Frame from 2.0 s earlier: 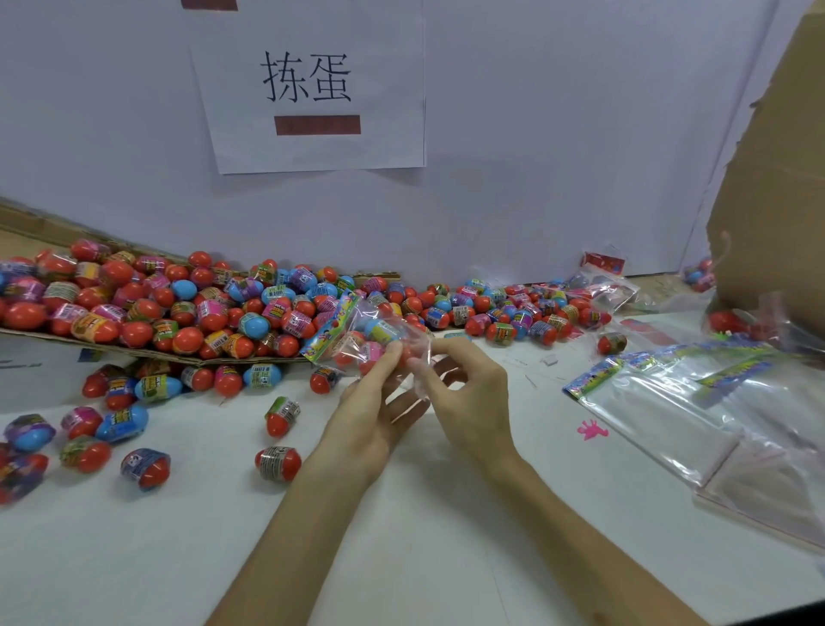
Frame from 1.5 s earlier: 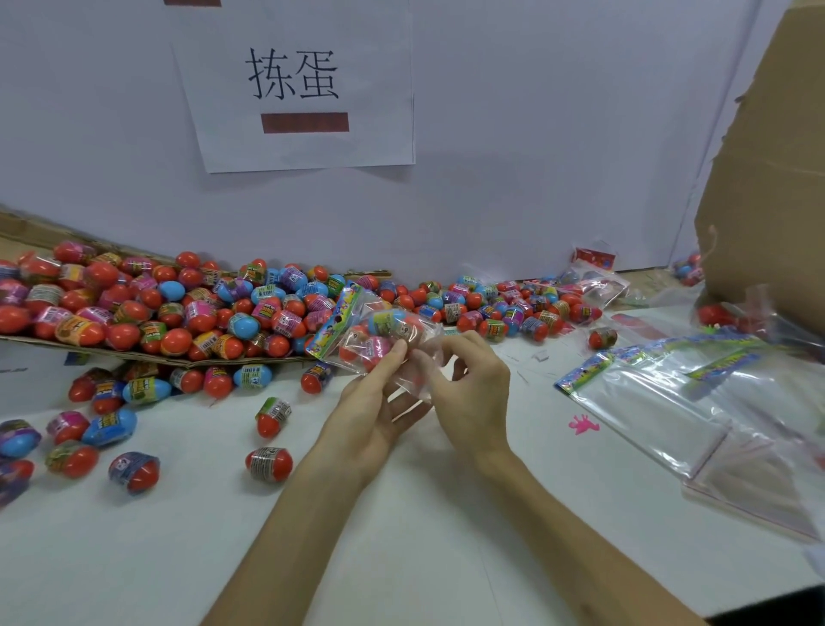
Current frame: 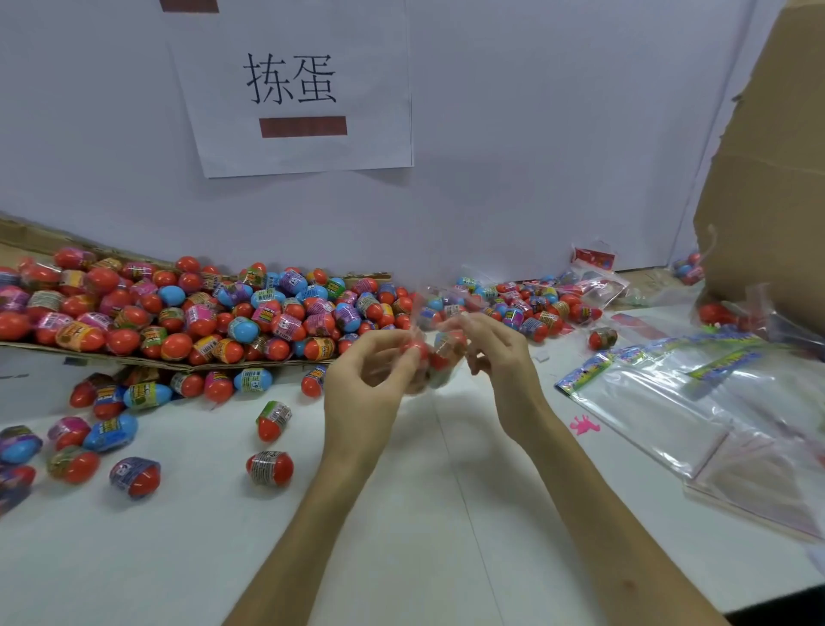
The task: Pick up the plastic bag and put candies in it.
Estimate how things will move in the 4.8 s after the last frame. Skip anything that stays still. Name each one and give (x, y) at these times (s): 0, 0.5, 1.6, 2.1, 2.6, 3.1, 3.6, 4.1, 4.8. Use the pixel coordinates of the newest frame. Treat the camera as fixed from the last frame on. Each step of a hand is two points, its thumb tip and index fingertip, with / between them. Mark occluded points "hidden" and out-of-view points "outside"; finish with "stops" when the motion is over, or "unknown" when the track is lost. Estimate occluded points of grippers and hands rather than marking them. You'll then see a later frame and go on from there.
clear plastic bag filled with egg candies: (432, 355) (422, 381) (416, 373) (415, 370) (408, 375) (411, 379) (405, 393) (418, 414) (429, 438)
left hand: (412, 349)/(414, 336) (418, 353)/(419, 354) (432, 381)/(425, 356) (410, 355)/(414, 336) (378, 337)/(395, 331) (382, 340)/(397, 334) (365, 339)/(386, 336) (398, 350)/(407, 343) (414, 365)/(424, 343)
right hand: (458, 320)/(441, 332) (435, 351)/(441, 353) (421, 344)/(422, 337) (424, 345)/(428, 325) (437, 333)/(433, 334) (430, 335)/(427, 339) (433, 338)/(426, 352) (416, 350)/(419, 343) (418, 349)/(414, 340)

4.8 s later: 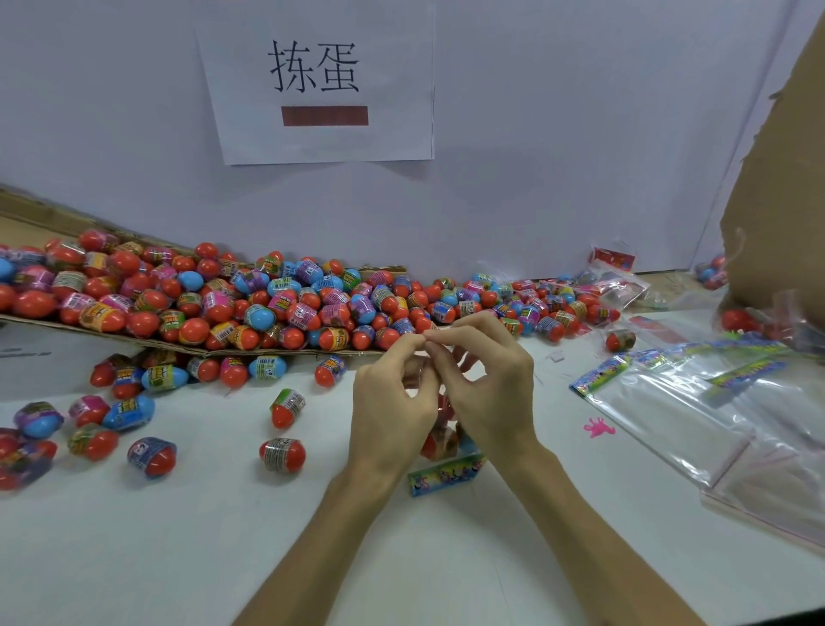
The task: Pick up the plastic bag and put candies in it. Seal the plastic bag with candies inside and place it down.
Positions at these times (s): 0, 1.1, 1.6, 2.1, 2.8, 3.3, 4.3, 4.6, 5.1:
clear plastic bag filled with egg candies: (442, 432) (443, 442) (446, 443) (413, 409) (391, 396) (396, 395) (427, 373) (425, 369) (439, 370)
thin peel-off adhesive backing strip: hidden hidden hidden (493, 322) (482, 359) hidden hidden hidden hidden
left hand: (429, 358)/(440, 337) (427, 363)/(441, 352) (437, 363)/(450, 350) (389, 342)/(401, 334) (351, 338)/(363, 328) (355, 335)/(367, 326) (397, 346)/(399, 337) (397, 336)/(396, 335) (401, 322)/(410, 328)
right hand: (433, 343)/(430, 334) (432, 349)/(427, 341) (448, 339)/(443, 342) (531, 311)/(527, 310) (492, 357)/(487, 354) (500, 329)/(511, 299) (465, 332)/(457, 336) (459, 333)/(462, 339) (464, 323)/(471, 323)

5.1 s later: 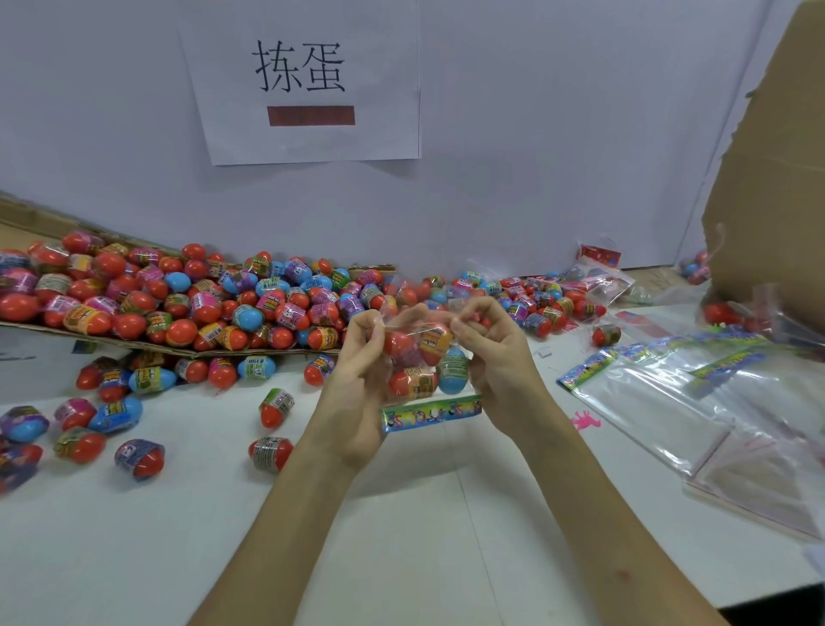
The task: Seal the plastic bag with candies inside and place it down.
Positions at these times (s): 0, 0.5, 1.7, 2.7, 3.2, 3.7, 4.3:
clear plastic bag filled with egg candies: (427, 367) (447, 372) (447, 375) (429, 359) (414, 360) (402, 367) (392, 374)
left hand: (388, 320)/(396, 326) (430, 349)/(437, 315) (401, 350)/(398, 361) (381, 318)/(424, 316) (413, 344)/(419, 329) (417, 355)/(415, 336) (390, 333)/(413, 324)
right hand: (451, 320)/(458, 319) (466, 324)/(447, 321) (455, 326)/(439, 307) (456, 325)/(459, 325) (437, 331)/(447, 319) (427, 337)/(406, 304) (418, 360)/(393, 330)

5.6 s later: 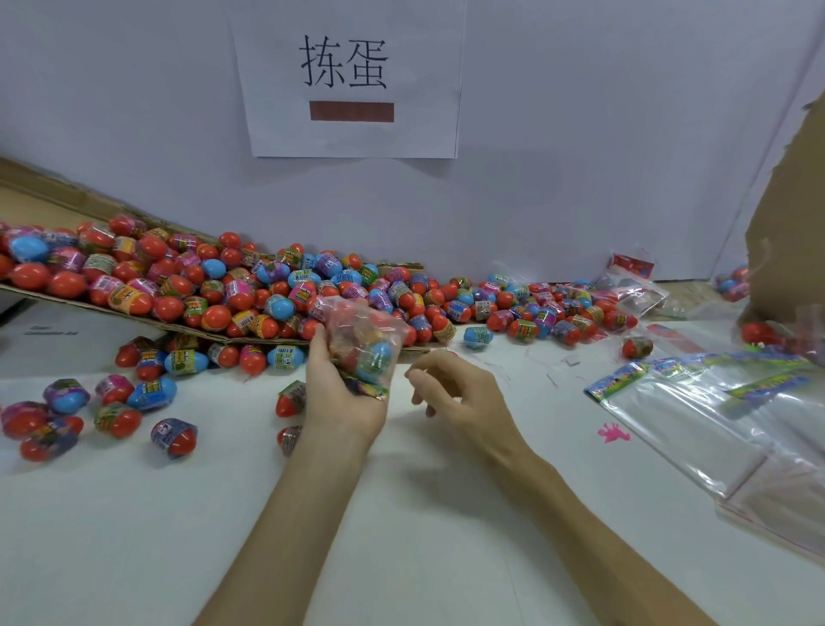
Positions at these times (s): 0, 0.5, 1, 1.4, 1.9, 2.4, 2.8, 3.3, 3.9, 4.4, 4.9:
clear plastic bag filled with egg candies: (360, 343) (420, 334) (433, 336) (436, 339) (445, 346) (457, 338) (462, 345) (443, 354) (441, 357) stops
left hand: (330, 319)/(357, 316) (389, 316)/(393, 309) (400, 328)/(404, 322) (406, 339)/(406, 331) (426, 321)/(435, 322) (439, 335)/(456, 324) (444, 339)/(450, 325) (424, 329)/(424, 316) (414, 324)/(416, 321) (417, 336)/(409, 320) (412, 319)/(397, 315)
right hand: (413, 371)/(406, 378) (459, 338)/(451, 336) (464, 320)/(456, 332) (463, 329)/(444, 331) (466, 322)/(453, 324) (496, 320)/(465, 316) (501, 307)/(475, 309) (475, 319)/(467, 318) (474, 321)/(475, 328) stops

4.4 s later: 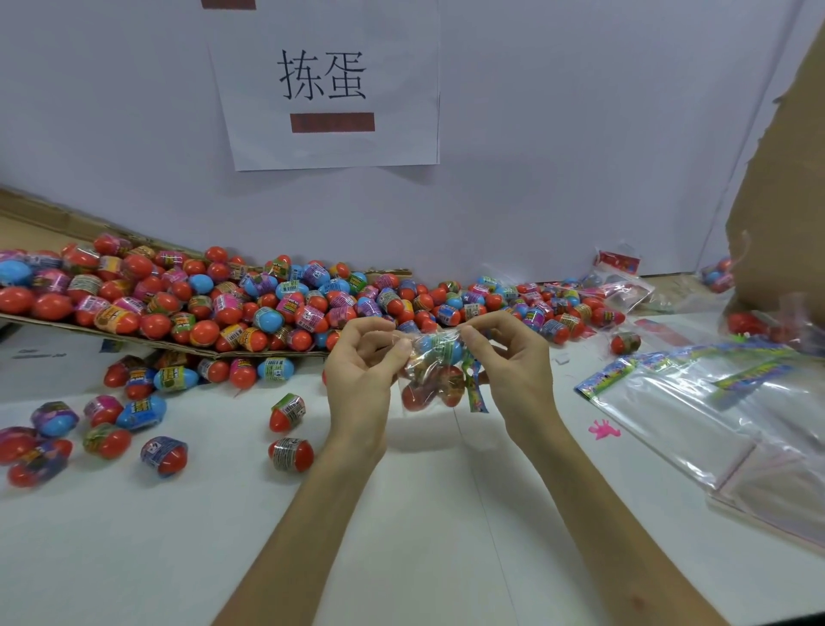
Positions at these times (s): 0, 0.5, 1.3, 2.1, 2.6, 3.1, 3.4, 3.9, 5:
clear plastic bag filled with egg candies: (436, 369) (432, 367) (437, 352) (441, 332) (420, 347) (421, 369) (422, 373) (407, 371) (415, 366)
left hand: (405, 342)/(396, 327) (399, 326)/(384, 322) (406, 321)/(392, 339) (418, 344)/(414, 331) (393, 334)/(394, 322) (412, 334)/(407, 331) (412, 329)/(410, 327) (388, 326)/(380, 316) (413, 343)/(418, 338)
right hand: (463, 326)/(461, 328) (464, 328)/(459, 332) (465, 325)/(460, 333) (476, 320)/(466, 318) (475, 360)/(462, 343) (442, 339)/(443, 335) (447, 337)/(447, 338) (434, 345)/(433, 345) (437, 352)/(440, 344)

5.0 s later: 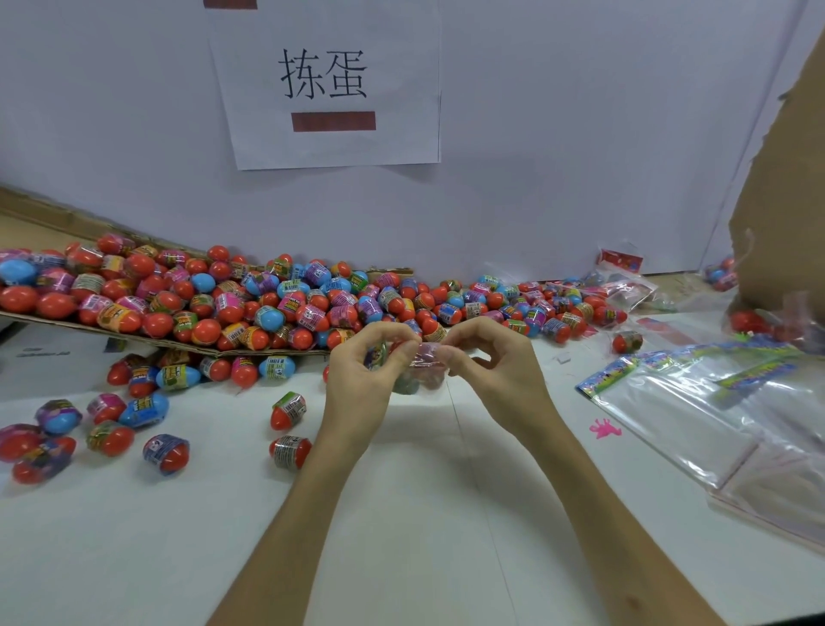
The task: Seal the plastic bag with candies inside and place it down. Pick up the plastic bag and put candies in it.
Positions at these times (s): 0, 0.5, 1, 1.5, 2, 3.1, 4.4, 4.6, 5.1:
clear plastic bag filled with egg candies: (415, 365) (423, 368) (423, 368) (423, 379) (435, 378) (712, 267) stops
empty clear plastic bag with colorful header: (663, 418) (663, 418) (663, 418) (663, 418) (663, 418) (682, 408) (361, 327) (352, 324) (361, 320)
left hand: (413, 342)/(418, 337) (433, 362)/(437, 354) (422, 354)/(432, 348) (406, 338)/(411, 334) (391, 336)/(407, 342) (395, 343)/(413, 353) (361, 336)/(370, 320) (362, 336)/(367, 317) (376, 321)/(388, 326)
right hand: (438, 351)/(440, 343) (443, 359)/(443, 357) (440, 352)/(443, 352) (446, 341)/(437, 335) (464, 357)/(469, 358) (593, 402)/(604, 388) (420, 341)/(419, 342) (416, 345)/(411, 348) (406, 342)/(404, 352)

